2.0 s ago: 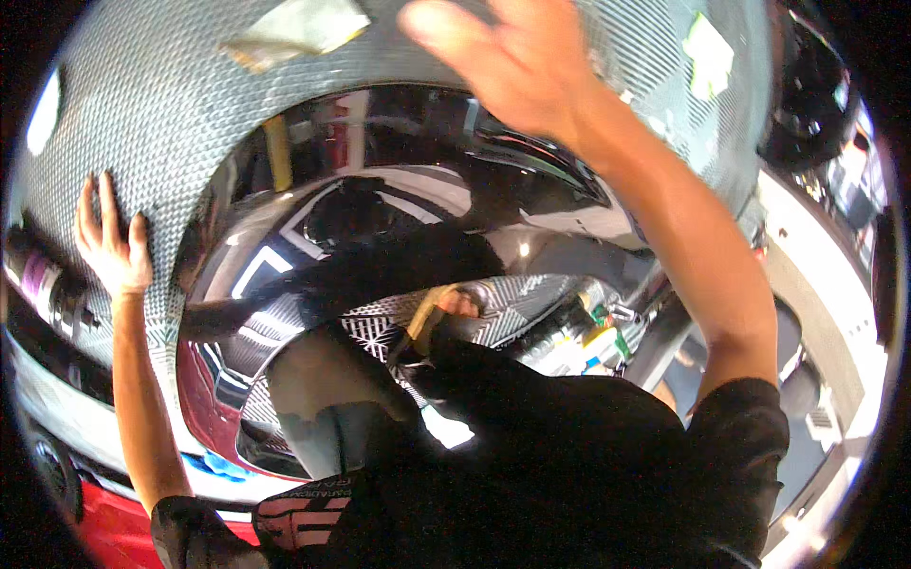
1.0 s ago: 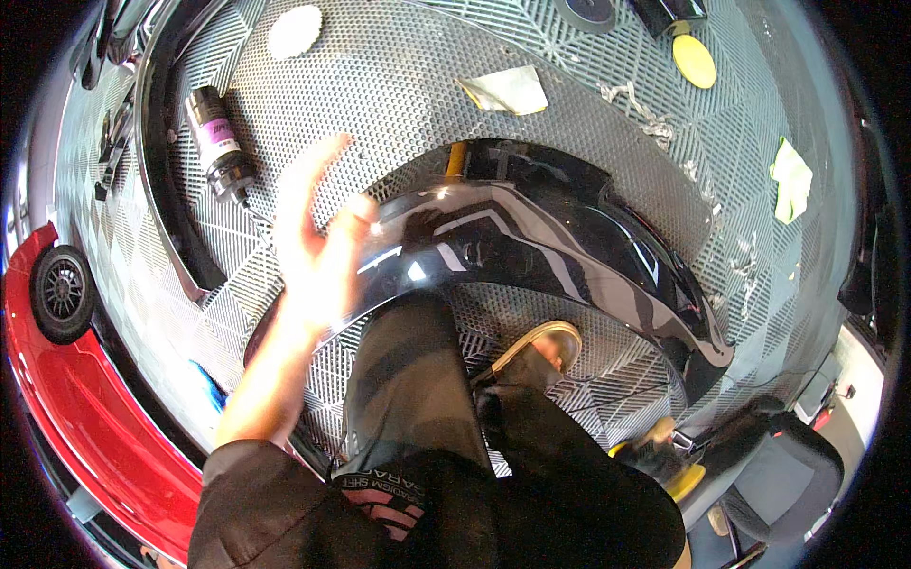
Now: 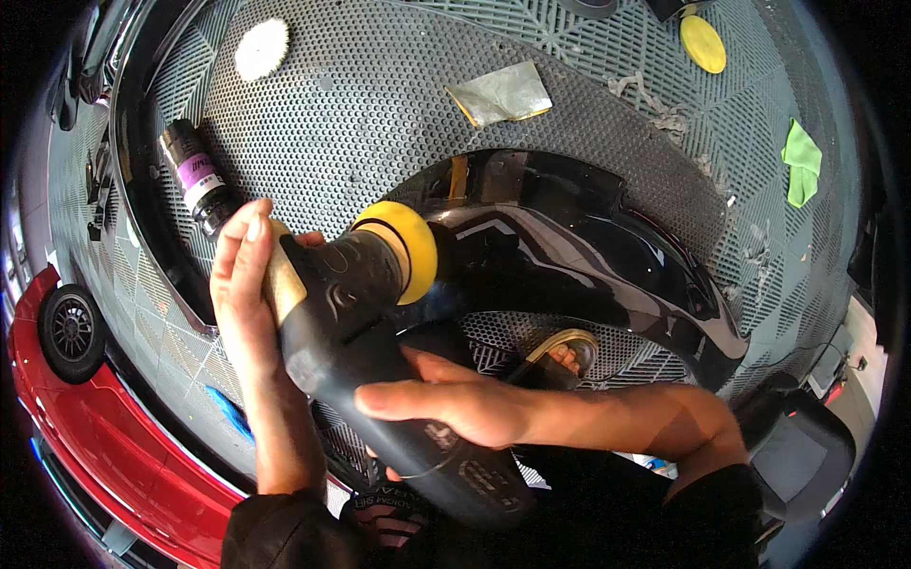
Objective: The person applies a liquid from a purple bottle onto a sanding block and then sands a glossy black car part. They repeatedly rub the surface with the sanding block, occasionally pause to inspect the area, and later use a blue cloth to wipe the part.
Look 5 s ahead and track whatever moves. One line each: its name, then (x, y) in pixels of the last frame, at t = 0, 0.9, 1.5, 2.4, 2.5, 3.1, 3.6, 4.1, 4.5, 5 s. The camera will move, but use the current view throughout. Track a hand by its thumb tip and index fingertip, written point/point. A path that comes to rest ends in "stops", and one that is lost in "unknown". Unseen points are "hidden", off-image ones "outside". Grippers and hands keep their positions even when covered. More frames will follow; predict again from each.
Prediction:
black electric polisher with yellow pad: (373, 363) (374, 321) (409, 300) (386, 303) (382, 304) (415, 280) (349, 313) (399, 285) (348, 296) (370, 296)
left hand: (252, 225)/(264, 206) (317, 169)/(333, 150) (372, 123)/(388, 113) (355, 141)/(370, 126) (345, 145)/(360, 130) (397, 117)/(408, 102) (293, 183)/(303, 161) (378, 138)/(386, 121) (316, 145)/(333, 133) (331, 146)/(347, 134)
right hand: (357, 382)/(347, 405) (379, 301)/(341, 364) unknown

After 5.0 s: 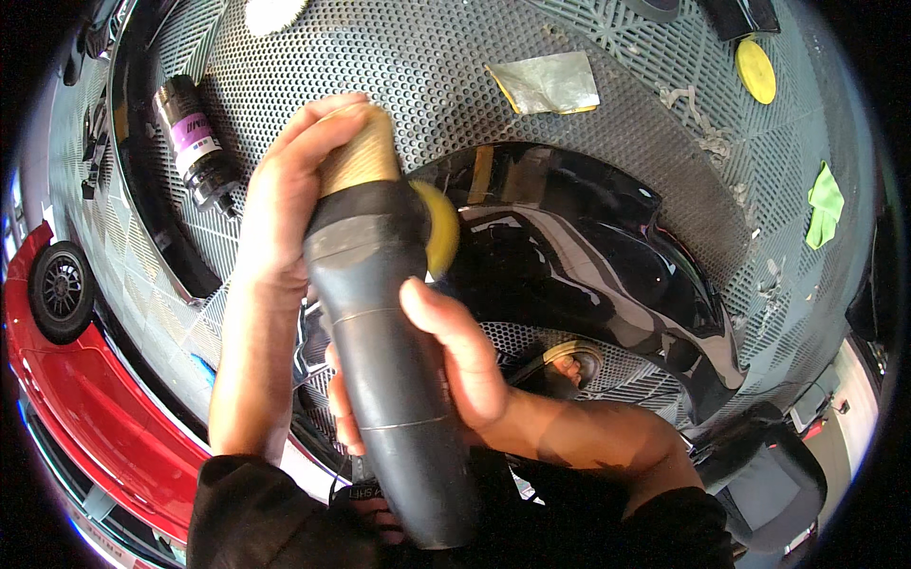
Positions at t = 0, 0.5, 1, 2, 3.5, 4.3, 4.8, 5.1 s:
black electric polisher with yellow pad: (382, 306) (467, 312) (753, 249) (702, 125) (759, 189) (754, 353) stops
blue microfiber cloth: (204, 370) (204, 370) (204, 370) (204, 370) (204, 370) (215, 368) (210, 425) (170, 520)
left hand: (349, 117)/(369, 104) (240, 197)/(296, 145) (340, 112)/(331, 79) (345, 124)/(335, 82) (331, 160)/(329, 143) (251, 402)/(240, 407) (208, 437)/(208, 430) (258, 515)/(253, 489)
right hand: (416, 271)/(327, 356) (475, 446)/(462, 415) (759, 251)/(784, 244) (770, 226)/(791, 225) (752, 195)/(787, 183) (826, 351)/(836, 352) (637, 526)/(719, 475) (272, 525)/(206, 501)

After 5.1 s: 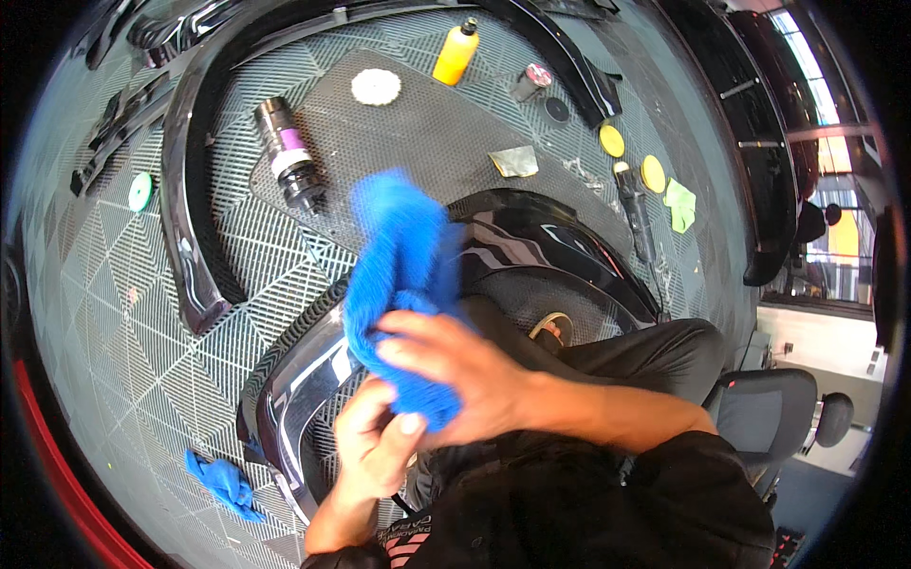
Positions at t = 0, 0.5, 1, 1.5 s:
blue microfiber cloth: (403, 299) (618, 264) (560, 205) (538, 201)
left hand: (404, 421)/(393, 390) (395, 186)/(385, 178) (400, 190)/(391, 162) (403, 191)/(394, 163)
right hand: (423, 427)/(394, 340) (607, 245)/(607, 232) (529, 246)/(535, 221) (516, 249)/(518, 220)

